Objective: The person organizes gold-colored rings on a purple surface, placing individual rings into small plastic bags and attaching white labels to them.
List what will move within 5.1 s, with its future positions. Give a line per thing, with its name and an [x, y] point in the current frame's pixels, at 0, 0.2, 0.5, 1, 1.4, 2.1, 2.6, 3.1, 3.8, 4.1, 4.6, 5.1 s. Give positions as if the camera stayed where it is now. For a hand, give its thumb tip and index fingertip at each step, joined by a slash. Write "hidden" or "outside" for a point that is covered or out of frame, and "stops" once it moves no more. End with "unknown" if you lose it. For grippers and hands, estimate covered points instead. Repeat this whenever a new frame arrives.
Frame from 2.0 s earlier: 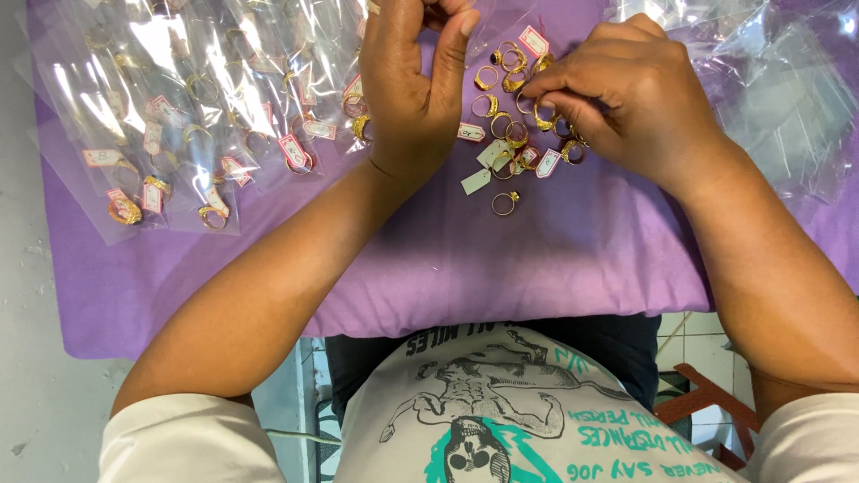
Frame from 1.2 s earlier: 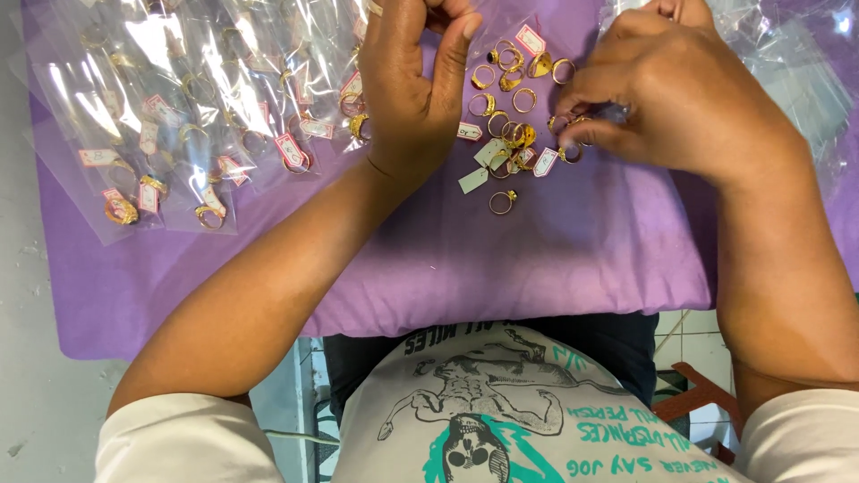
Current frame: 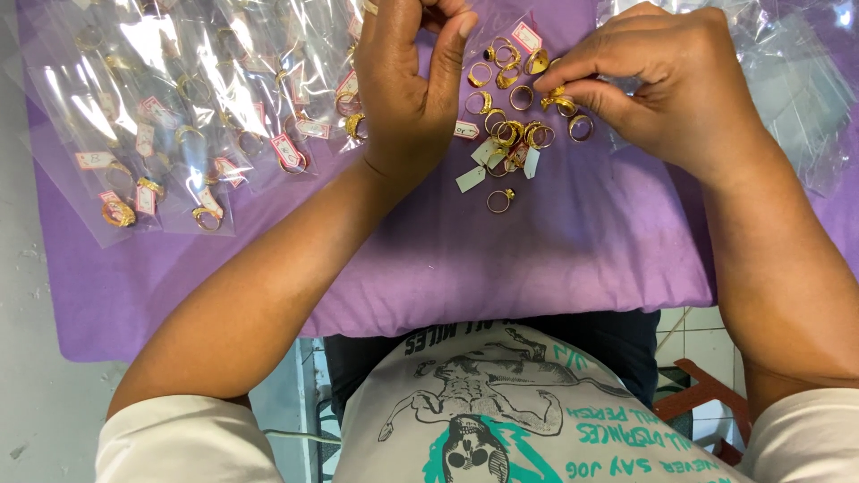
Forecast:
chunky gold ring: [561, 102] [556, 106] [559, 110] [596, 72] [584, 58] hidden hidden [539, 123] [526, 99] [520, 88] [303, 158] [127, 248]
small clear plastic bag: [491, 27] [492, 29] [494, 32] [516, 39] [524, 59] [540, 72] [529, 90] [537, 97] [527, 76] [525, 66] [277, 141] [103, 230]
left hand: [460, 13]/[461, 30] [460, 12]/[460, 30] [461, 15]/[464, 30] [488, 28]/[485, 40] [517, 48]/[503, 59] [537, 66]/[518, 74] [531, 64]/[510, 76] [535, 71]/[522, 79] [540, 75]/[521, 74] [520, 45]/[502, 64] [258, 123]/[248, 130] [61, 222]/[69, 215]
right hand: [549, 80]/[542, 84] [542, 93]/[543, 89] [559, 89]/[558, 92] [583, 58]/[610, 59] [569, 44]/[596, 35] [572, 33]/[584, 28] [520, 100]/[552, 79] [577, 69]/[588, 76] [544, 57]/outside [569, 44]/outside [548, 72]/[532, 38] [543, 67]/[525, 57]

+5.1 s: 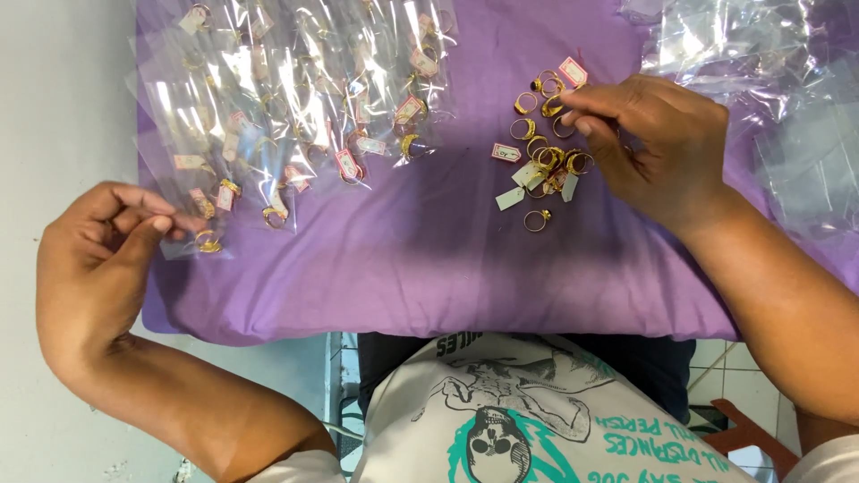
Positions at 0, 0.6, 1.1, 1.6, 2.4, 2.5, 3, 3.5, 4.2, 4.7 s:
chunky gold ring: [208, 241] [206, 217] [212, 222] [219, 228] stops
small clear plastic bag: [192, 225] [192, 192] [198, 196] [206, 200] stops
left hand: [166, 217]/[173, 212] [170, 191]/[166, 179] [332, 111]/[313, 85] [538, 144]/[542, 152] [508, 98]/[511, 111] [507, 101]/[507, 112] [500, 120]/[508, 113] [554, 153]/[543, 135] [505, 100]/[502, 105] [502, 121]/[514, 119]
right hand: [584, 111]/[568, 99] [593, 100]/[573, 99] [584, 99]/[575, 98] [582, 106]/[568, 107] [549, 160]/[560, 154] [549, 150]/[564, 147] [555, 133]/[550, 131] [560, 136]/[562, 122] [523, 188]/[511, 165] [548, 170]/[538, 167]

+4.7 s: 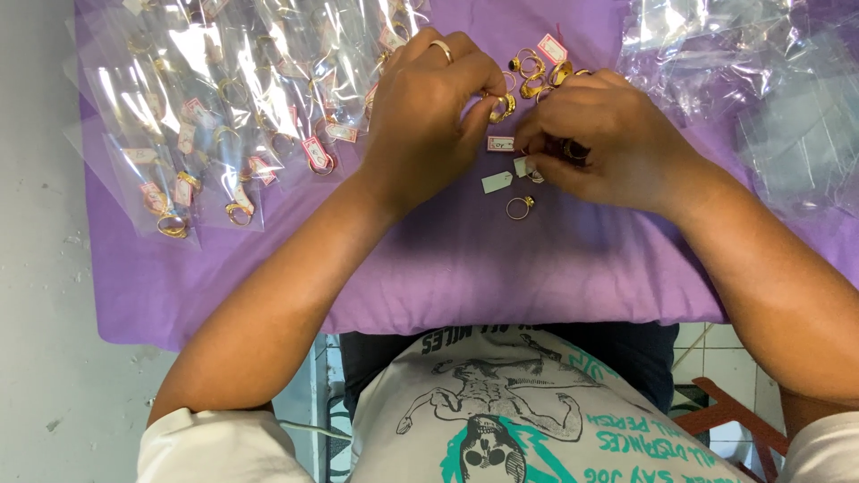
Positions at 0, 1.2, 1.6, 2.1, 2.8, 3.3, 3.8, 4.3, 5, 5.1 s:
wide gold ring: [560, 74] [560, 74] [560, 74] [560, 74] [560, 74] [560, 74] [560, 74] [576, 81] [584, 92] [589, 88]
white paper label with string: [523, 166] [580, 88] [625, 52] [597, 66] [570, 93] [565, 94] [498, 20] [499, 27] [526, 58] [529, 56]
left hand: [481, 100]/[493, 97] [553, 124]/[547, 133] [541, 145]/[538, 144] [557, 117]/[544, 107] [552, 119]/[539, 134] [546, 117]/[530, 125] [503, 60]/[500, 64] [507, 65]/[505, 62] [520, 84]/[528, 84] [523, 90]/[538, 81]
right hand: [531, 152]/[521, 150] [582, 88]/[582, 86] [626, 50]/[638, 48] [602, 66]/[613, 63] [572, 87]/[583, 96] [568, 89]/[581, 101] [585, 45]/[591, 51] [566, 69]/[564, 66] [565, 86]/[562, 72] [566, 82]/[568, 69]

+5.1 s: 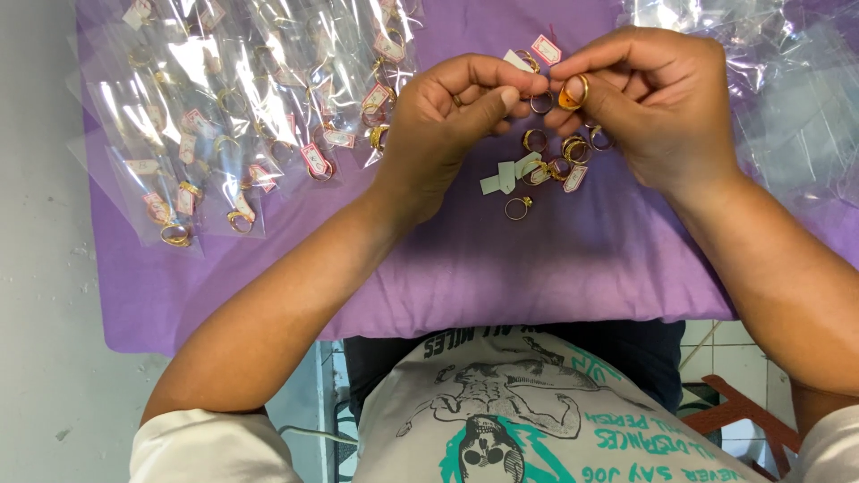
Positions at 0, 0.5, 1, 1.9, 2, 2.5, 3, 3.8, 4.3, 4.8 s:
wide gold ring: [573, 93] [569, 93] [548, 154] [574, 131] [579, 131] [591, 106] [571, 104] [527, 90] [534, 99] [541, 101]
white paper label with string: [518, 62] hidden hidden [550, 112] [554, 111] [566, 98] [567, 88] [596, 72] [549, 104] [539, 106]
left hand: [515, 94]/[530, 85] [533, 112]/[554, 70] [532, 116]/[542, 100] [498, 112]/[537, 90] [517, 119]/[544, 99] [531, 121]/[523, 135] [547, 120]/[508, 133] [513, 96]/[513, 109] [529, 106]/[526, 116] [539, 116]/[529, 122]
right hand: [558, 84]/[559, 72] [561, 80]/[561, 66] [543, 146]/[543, 132] [563, 125]/[565, 116] [568, 124]/[569, 114] [578, 101]/[583, 89] [577, 85]/[575, 88] [613, 77]/[604, 81] [551, 100]/[563, 78] [540, 91]/[563, 105]

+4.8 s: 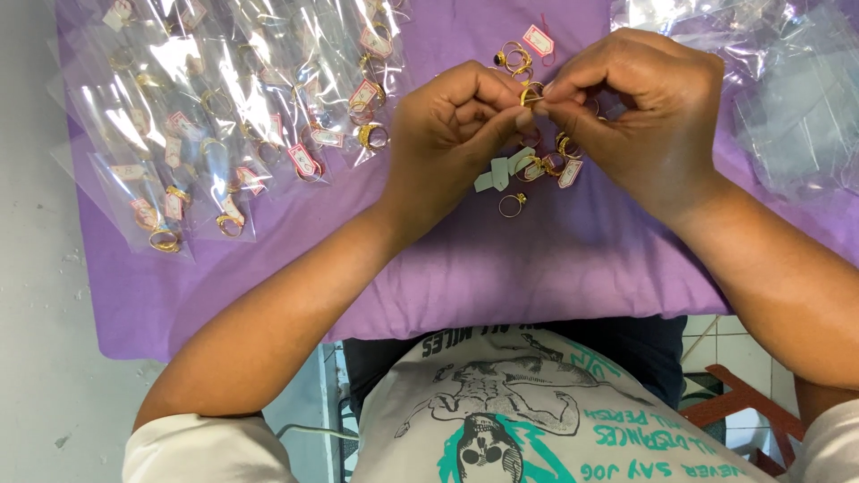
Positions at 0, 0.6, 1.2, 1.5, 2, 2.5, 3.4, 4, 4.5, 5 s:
wide gold ring: [530, 95] [522, 112] [521, 105] [523, 107] [526, 112] [524, 124] [528, 129] [517, 106] [515, 98] [521, 110]
white paper label with string: [529, 100] [515, 103] [519, 102] [503, 89] [504, 89] [524, 104] [576, 51] [542, 92] [558, 103] [548, 96]
left hand: [529, 112]/[519, 117] [525, 103]/[510, 104] [511, 93]/[497, 107] [495, 81]/[486, 86] [496, 84]/[489, 88] [516, 98]/[510, 104] [520, 107]/[528, 90] [512, 108]/[512, 78] [508, 103]/[505, 76] [520, 111]/[516, 86]
right hand: [530, 84]/[554, 99] [524, 114]/[539, 85] [525, 112]/[532, 85] [530, 105]/[533, 81] [532, 98]/[535, 84] [528, 106]/[529, 90] [583, 44]/[589, 50] [534, 102]/[550, 91] [554, 118]/[557, 108] [541, 105]/[537, 99]

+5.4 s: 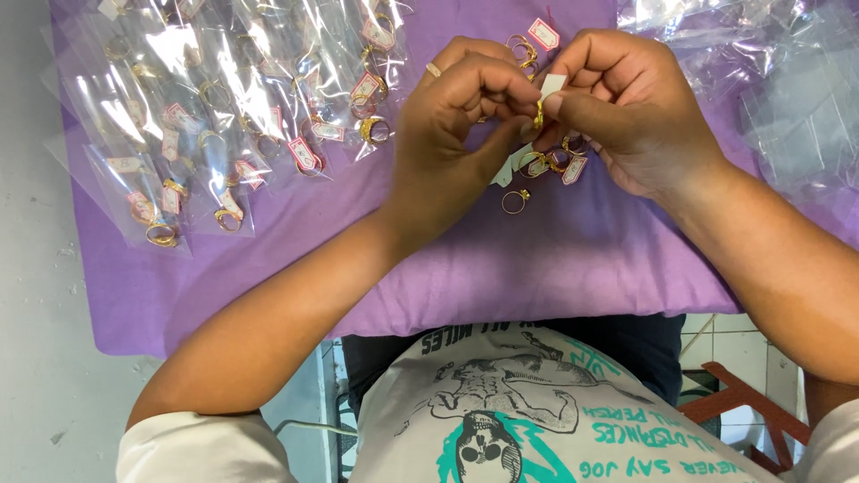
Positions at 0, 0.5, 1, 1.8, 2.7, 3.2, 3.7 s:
wide gold ring: [538, 114] [541, 113] [533, 119] [539, 111] [544, 103] [556, 98] [548, 110]
white paper label with string: [552, 89] [549, 90] [543, 97] [550, 91] [555, 84] [569, 78] [560, 92]
left hand: [538, 112]/[535, 102] [542, 114]/[519, 121] [536, 109]/[522, 124] [503, 105]/[486, 91] [491, 89]/[489, 69] [540, 102]/[530, 86] [524, 103]/[514, 121]
right hand: [542, 100]/[547, 96] [540, 100]/[551, 97] [536, 102]/[550, 101] [542, 94]/[559, 95] [549, 89]/[568, 87] [555, 76]/[579, 81] [553, 97]/[564, 95]

